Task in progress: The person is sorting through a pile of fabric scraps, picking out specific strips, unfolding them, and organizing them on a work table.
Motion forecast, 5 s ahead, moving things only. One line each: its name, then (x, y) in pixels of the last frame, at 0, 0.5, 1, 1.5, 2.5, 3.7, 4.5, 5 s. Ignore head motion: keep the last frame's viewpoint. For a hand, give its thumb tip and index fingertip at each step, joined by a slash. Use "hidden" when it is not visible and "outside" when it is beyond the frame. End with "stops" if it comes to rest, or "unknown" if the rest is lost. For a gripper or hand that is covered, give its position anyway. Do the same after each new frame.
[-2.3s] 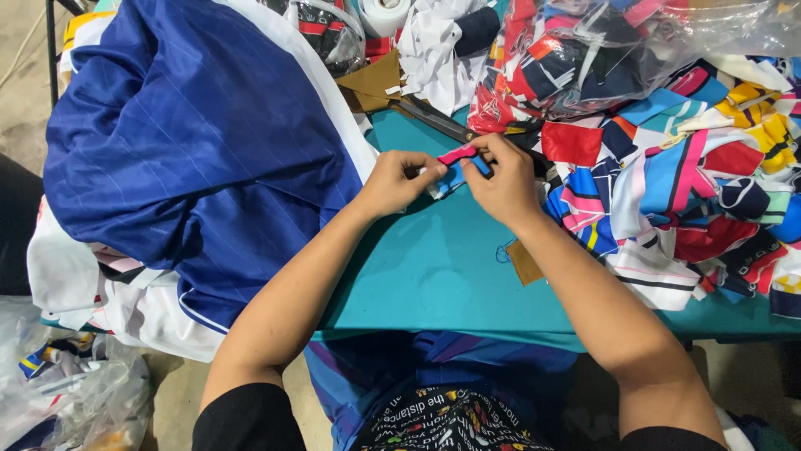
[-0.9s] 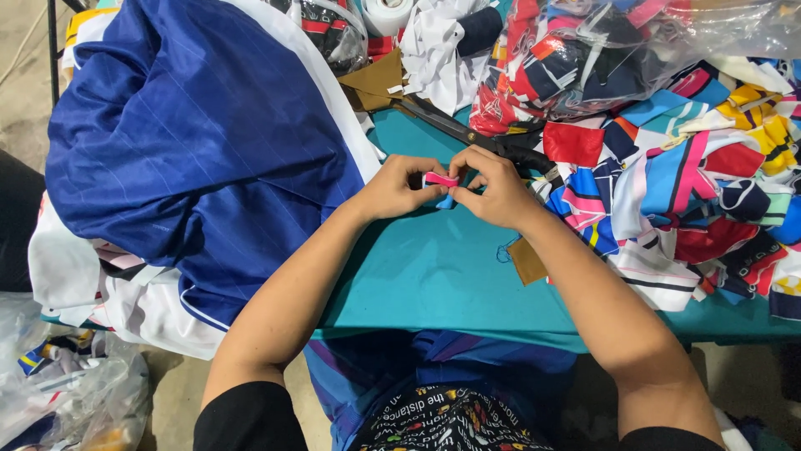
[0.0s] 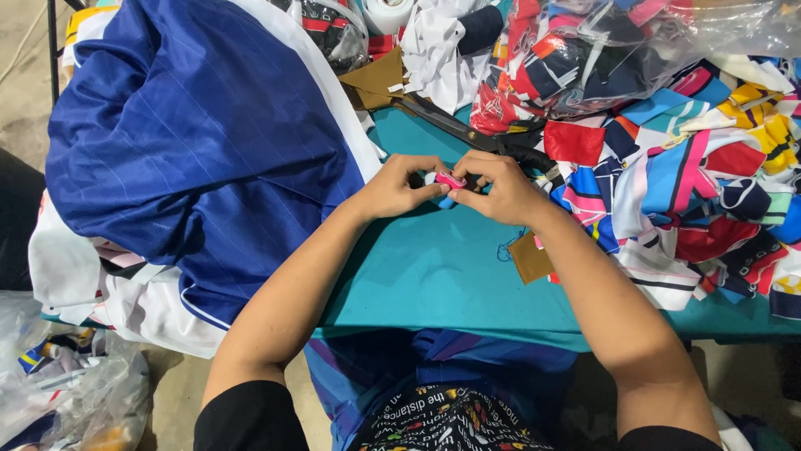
small folded blue and pink fabric strip: (448, 184) (448, 183) (450, 169) stops
left hand: (450, 184)/(452, 185) (447, 184)/(450, 173) (443, 172)/(450, 152) (447, 175)/(447, 165) (445, 176)/(446, 164) (446, 176)/(445, 161) (437, 178)/(443, 169) (437, 167)/(446, 164)
right hand: (453, 189)/(453, 187) (451, 186)/(449, 181) (451, 173)/(448, 152) (451, 178)/(447, 162) (457, 168)/(450, 164) (453, 173)/(451, 165) (458, 170)/(453, 165) (462, 168)/(455, 167)

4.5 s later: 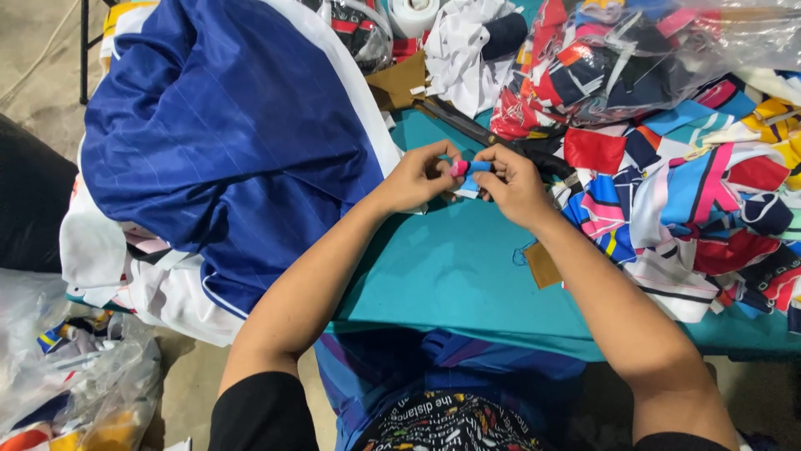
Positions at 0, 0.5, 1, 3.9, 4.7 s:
small folded blue and pink fabric strip: (468, 172) (471, 171) (465, 172) (667, 43) (667, 43)
left hand: (459, 178)/(466, 170) (459, 168)/(469, 165) (463, 176)/(469, 165) (513, 162)/(518, 164) (615, 211)/(628, 214)
right hand: (479, 172)/(473, 166) (483, 170)/(476, 168) (471, 181)/(468, 165) (675, 183)/(675, 188) (715, 249)/(714, 242)

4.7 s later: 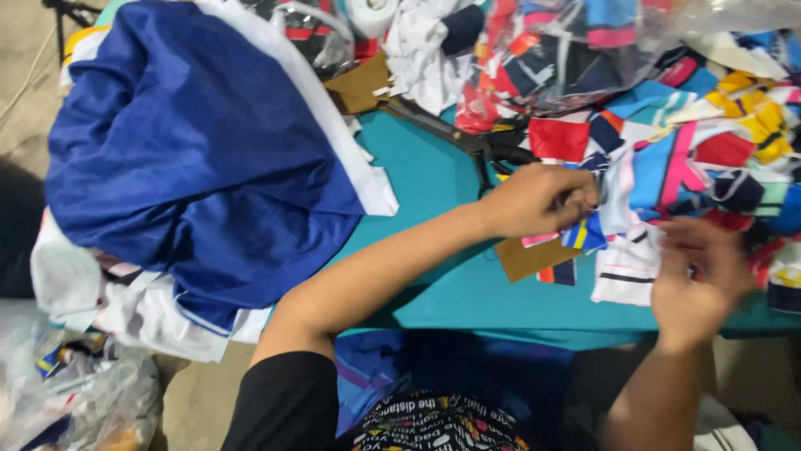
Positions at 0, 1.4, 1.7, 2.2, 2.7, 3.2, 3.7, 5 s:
long blue, pink and white striped fabric strip: (658, 88) (658, 88) (658, 88) (650, 108) (500, 141) (455, 151) (454, 152) (428, 182)
left hand: (575, 204)/(587, 207) (611, 166)/(615, 152) (616, 130)/(634, 106) (590, 151)/(613, 134) (398, 124)/(408, 124) (405, 165)/(402, 163) (439, 209)/(442, 184) (408, 168)/(414, 166)
right hand: (678, 235)/(676, 228) (623, 228)/(625, 231) (624, 229)/(627, 232) (625, 230)/(628, 234) (630, 229)/(631, 236) (526, 205)/(525, 190) (428, 153)/(411, 164) (469, 186)/(462, 168)

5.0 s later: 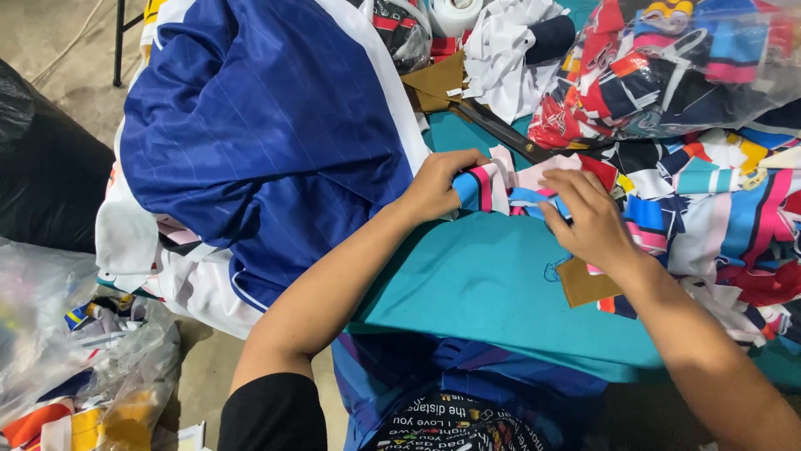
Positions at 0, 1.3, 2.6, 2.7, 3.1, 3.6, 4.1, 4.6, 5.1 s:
long blue, pink and white striped fabric strip: (501, 190) (494, 212) (504, 208) (504, 206) (514, 200) (515, 209) (517, 219) (516, 215) (502, 206)
left hand: (482, 174)/(489, 172) (458, 182)/(484, 160) (476, 170)/(497, 155) (478, 168)/(494, 155) (490, 175)/(494, 161) (488, 176)/(495, 170) (487, 185)/(500, 180) (476, 190)/(505, 178) (480, 161)/(480, 161)
right hand: (540, 200)/(537, 181) (512, 221)/(508, 203) (498, 196)/(511, 195) (499, 197)/(515, 209) (505, 189)/(508, 181) (527, 199)/(527, 192) (523, 180)/(517, 157) (551, 217)/(528, 180) (506, 183)/(508, 152)

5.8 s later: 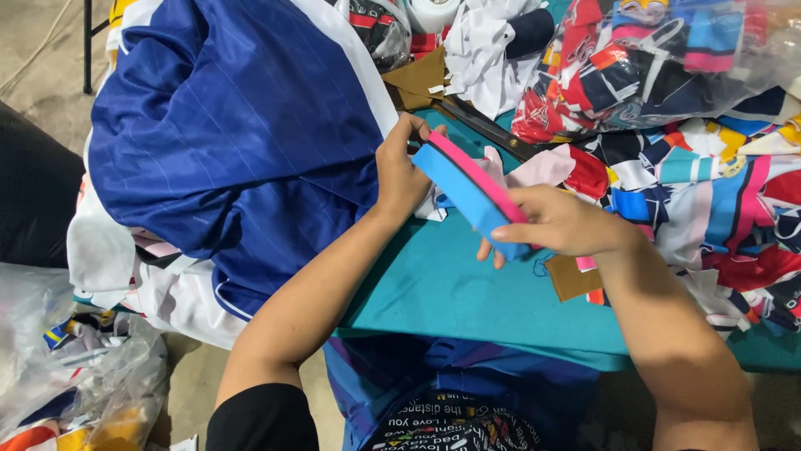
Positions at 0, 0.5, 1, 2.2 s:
long blue, pink and white striped fabric strip: (469, 190) (595, 81) (547, 165) (493, 199)
left hand: (448, 132)/(428, 140) (510, 219)/(517, 217) (529, 152)/(513, 90) (468, 147)/(457, 150)
right hand: (495, 235)/(481, 232) (643, 78)/(634, 7) (559, 150)/(522, 127) (666, 220)/(701, 177)

